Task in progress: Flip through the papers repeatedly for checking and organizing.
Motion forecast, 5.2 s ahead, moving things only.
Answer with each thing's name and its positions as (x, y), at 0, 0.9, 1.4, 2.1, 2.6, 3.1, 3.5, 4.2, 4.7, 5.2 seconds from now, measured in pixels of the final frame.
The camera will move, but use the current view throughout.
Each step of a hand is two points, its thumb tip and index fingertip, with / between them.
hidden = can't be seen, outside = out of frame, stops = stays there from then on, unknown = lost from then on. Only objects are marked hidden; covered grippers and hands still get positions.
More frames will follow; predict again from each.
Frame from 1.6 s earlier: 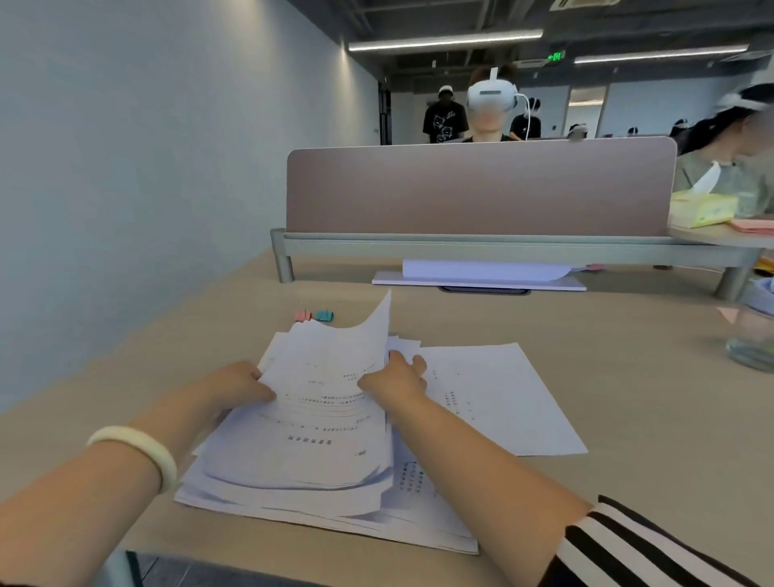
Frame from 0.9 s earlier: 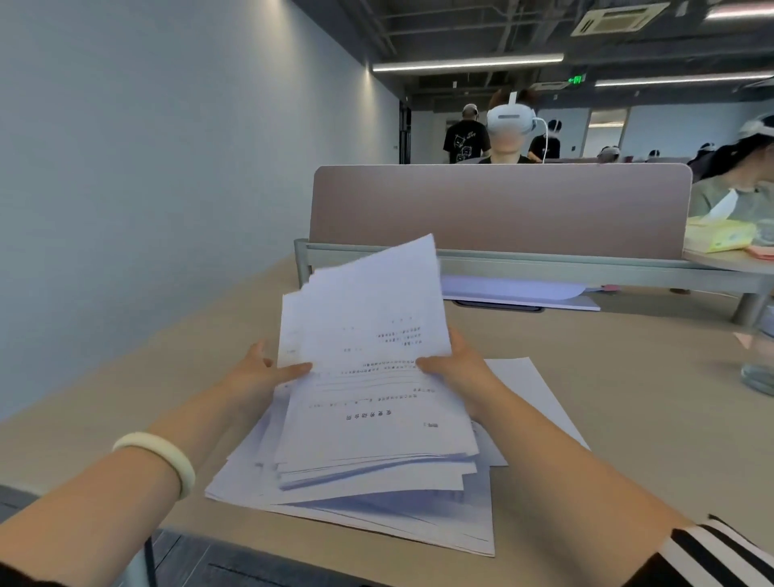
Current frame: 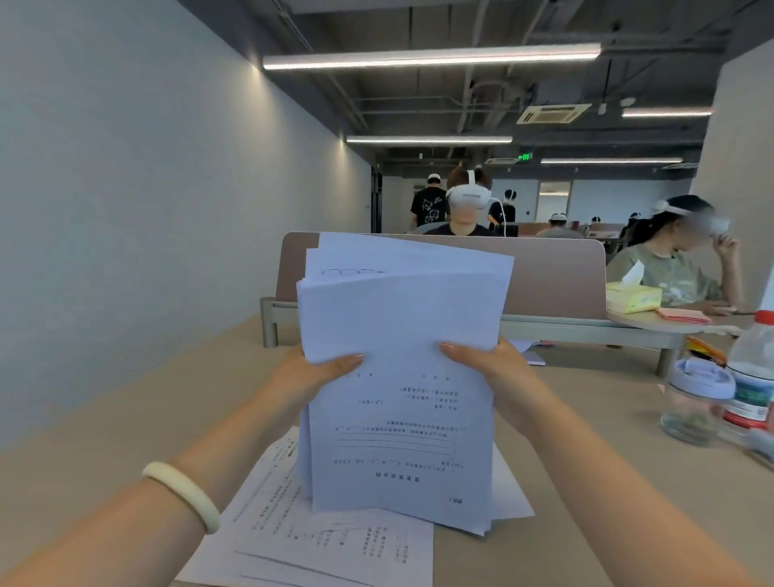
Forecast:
stack of printed papers: (402, 381) (408, 406) (402, 391) (390, 384) (351, 453) (420, 476) (424, 512) (510, 504) (431, 506) (433, 522)
left hand: (369, 362)/(363, 333) (373, 397)/(379, 374) (361, 372)/(365, 360) (342, 388)/(345, 379) (301, 469)/(314, 452) (343, 483)/(341, 507) (301, 548)/(260, 484) (362, 485)/(339, 425) (334, 511)/(292, 444) (330, 503)/(292, 446)
right hand: (442, 351)/(436, 328) (344, 330)/(333, 272) (483, 320)/(479, 313) (428, 379)/(425, 366) (368, 416)/(367, 400) (408, 439)/(409, 423) (425, 457)/(422, 436) (524, 450)/(529, 455) (455, 440)/(467, 441) (453, 479)/(462, 472)

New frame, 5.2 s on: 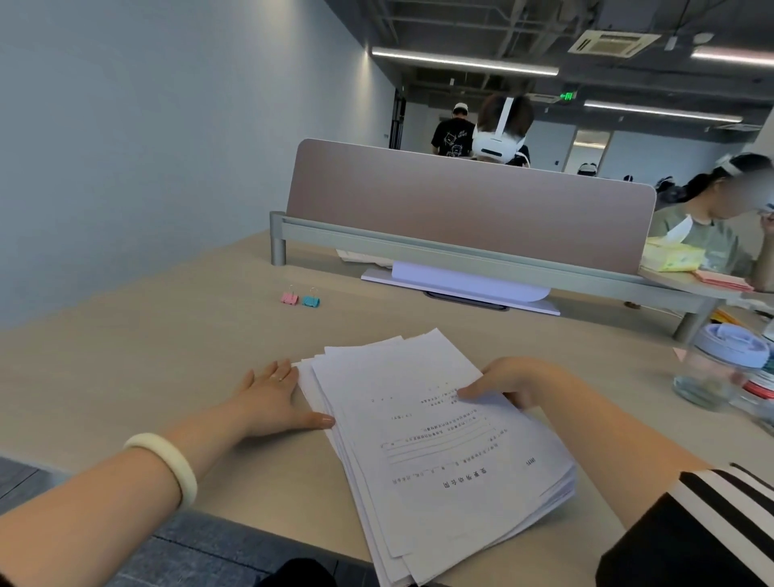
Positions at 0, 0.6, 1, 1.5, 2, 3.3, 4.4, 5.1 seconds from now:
stack of printed papers: (433, 445) (423, 451) (444, 393) (512, 265) (500, 291) (495, 291) (496, 259) (485, 274)
left hand: (333, 417)/(298, 360) (321, 407)/(310, 373) (382, 364)/(367, 351) (453, 260)/(456, 247) (467, 256)/(455, 247) (469, 264)/(466, 256) (455, 253)/(452, 242) (452, 255)/(446, 244)
right hand: (459, 409)/(467, 405) (457, 410)/(445, 397) (489, 374)/(480, 354) (557, 268)/(567, 249) (543, 275)/(550, 270) (503, 201)/(543, 109) (546, 257)/(538, 256) (539, 273)/(538, 271)

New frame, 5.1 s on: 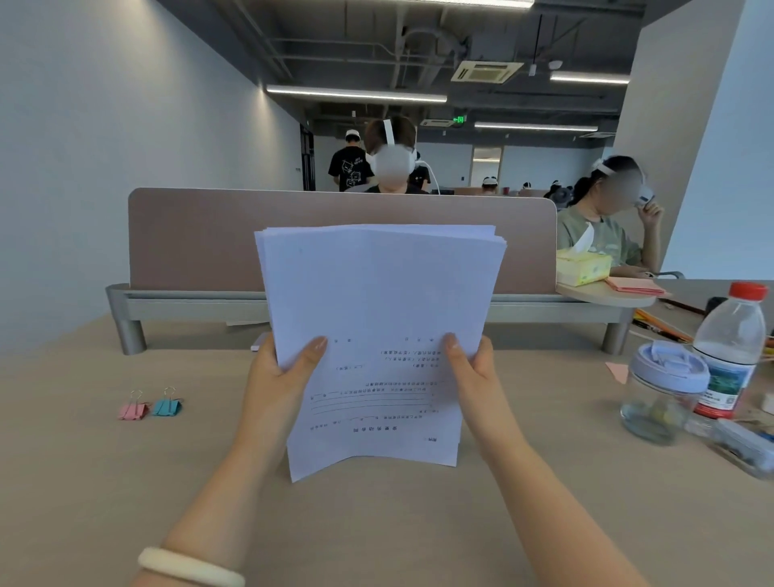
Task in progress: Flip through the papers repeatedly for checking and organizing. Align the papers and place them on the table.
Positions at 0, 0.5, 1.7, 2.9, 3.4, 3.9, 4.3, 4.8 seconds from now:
stack of printed papers: (379, 347) (397, 337) (383, 381) (404, 355) (361, 371) (367, 366) (376, 355) (382, 356)
left hand: (326, 334)/(319, 316) (299, 315)/(269, 290) (311, 363)/(305, 346) (259, 340)/(252, 328) (303, 365)/(315, 327) (315, 344)/(317, 333) (316, 344)/(324, 334) (323, 337)/(334, 326)
right hand: (447, 334)/(446, 329) (469, 304)/(469, 304) (474, 358)/(467, 347) (505, 306)/(498, 293) (367, 251)/(367, 244) (438, 320)/(423, 315) (441, 328)/(432, 312) (441, 336)/(440, 318)

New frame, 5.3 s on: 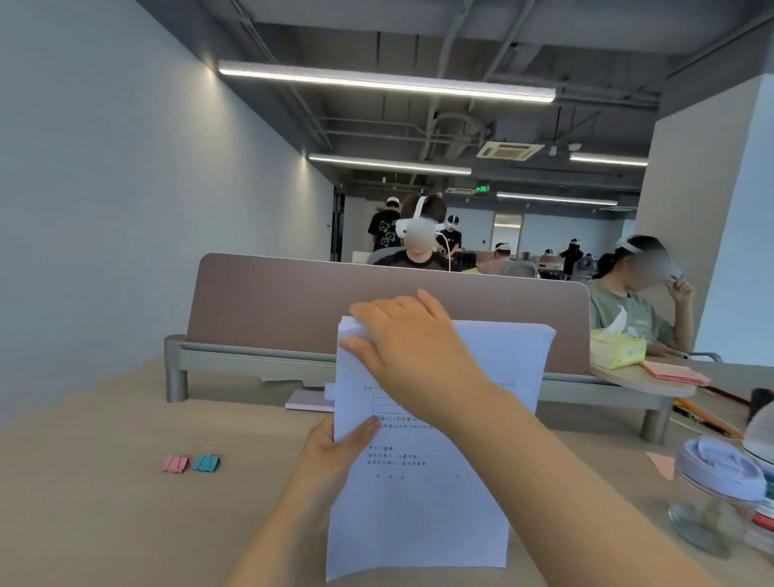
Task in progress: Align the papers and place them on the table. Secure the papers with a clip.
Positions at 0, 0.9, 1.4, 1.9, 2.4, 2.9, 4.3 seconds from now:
stack of printed papers: (423, 448) (430, 446) (428, 432) (420, 476) outside (211, 574) (183, 574)
pink binder clip: (175, 464) (175, 464) (175, 464) (175, 464) (175, 464) (175, 464) (159, 448)
left hand: (385, 417)/(390, 417) (377, 412)/(383, 405) (377, 411)/(381, 400) (358, 422)/(363, 410) (157, 515)/(177, 523) (122, 501)/(136, 509) (120, 486)/(124, 505)
right hand: (343, 332)/(347, 300) (515, 341)/(523, 327) (490, 521)/(474, 502) (490, 455)/(481, 443) outside/(304, 573) (273, 475)/(290, 453) (161, 436)/(160, 425)

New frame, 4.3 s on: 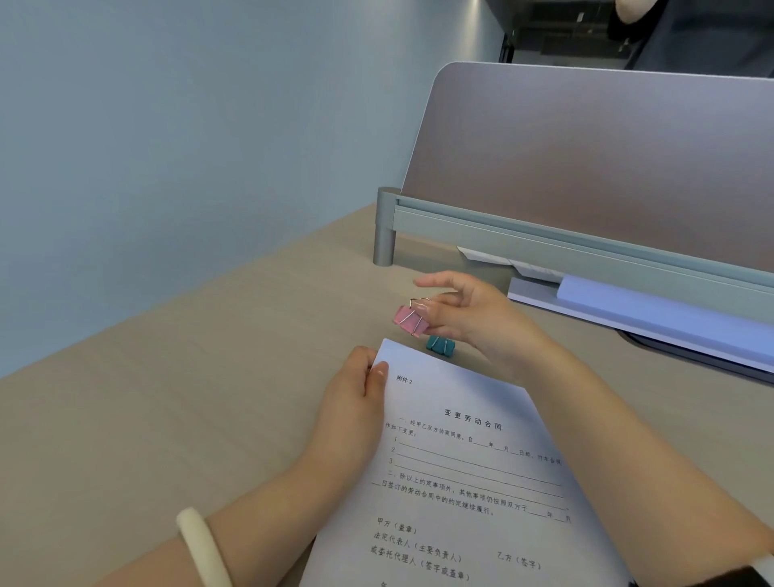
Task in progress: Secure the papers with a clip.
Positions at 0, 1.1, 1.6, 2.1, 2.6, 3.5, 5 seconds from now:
pink binder clip: (411, 320) (407, 356) (415, 351) (416, 359) (414, 361) (423, 358) (413, 364)
teal binder clip: (440, 346) hidden hidden hidden hidden hidden (527, 347)
left hand: (377, 354)/(386, 379) (373, 355)/(382, 376) (381, 356)/(386, 376) (384, 353)/(389, 368) (389, 341)/(393, 363) (395, 341)/(396, 369) (414, 363)/(406, 362)
right hand: (415, 306)/(410, 292) (402, 339)/(395, 337) (409, 332)/(410, 329) (408, 344)/(403, 347) (407, 339)/(399, 353) (402, 380)/(409, 375) (532, 321)/(525, 338)

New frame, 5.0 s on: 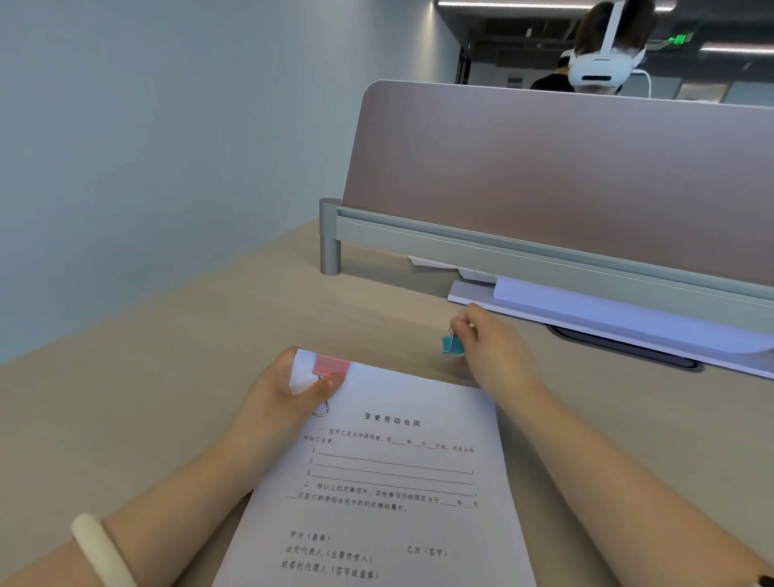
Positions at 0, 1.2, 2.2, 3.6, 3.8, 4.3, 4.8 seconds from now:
stack of printed papers: (385, 484) (414, 512) (407, 525) (409, 528) (410, 529) (400, 530) outside
teal binder clip: (453, 345) (480, 341) (469, 375) (467, 384) stops
left hand: (339, 366)/(333, 366) (442, 376)/(437, 391) (454, 382)/(448, 367) (449, 376)/(435, 372) (449, 375)/(437, 375) (436, 364)/(422, 335) outside/(339, 489)
right hand: (458, 320)/(452, 337) (496, 319)/(489, 320) (471, 362)/(468, 353) (493, 328)/(457, 365) (477, 373)/(467, 410) (476, 403)/(470, 400) (458, 506)/(477, 420)

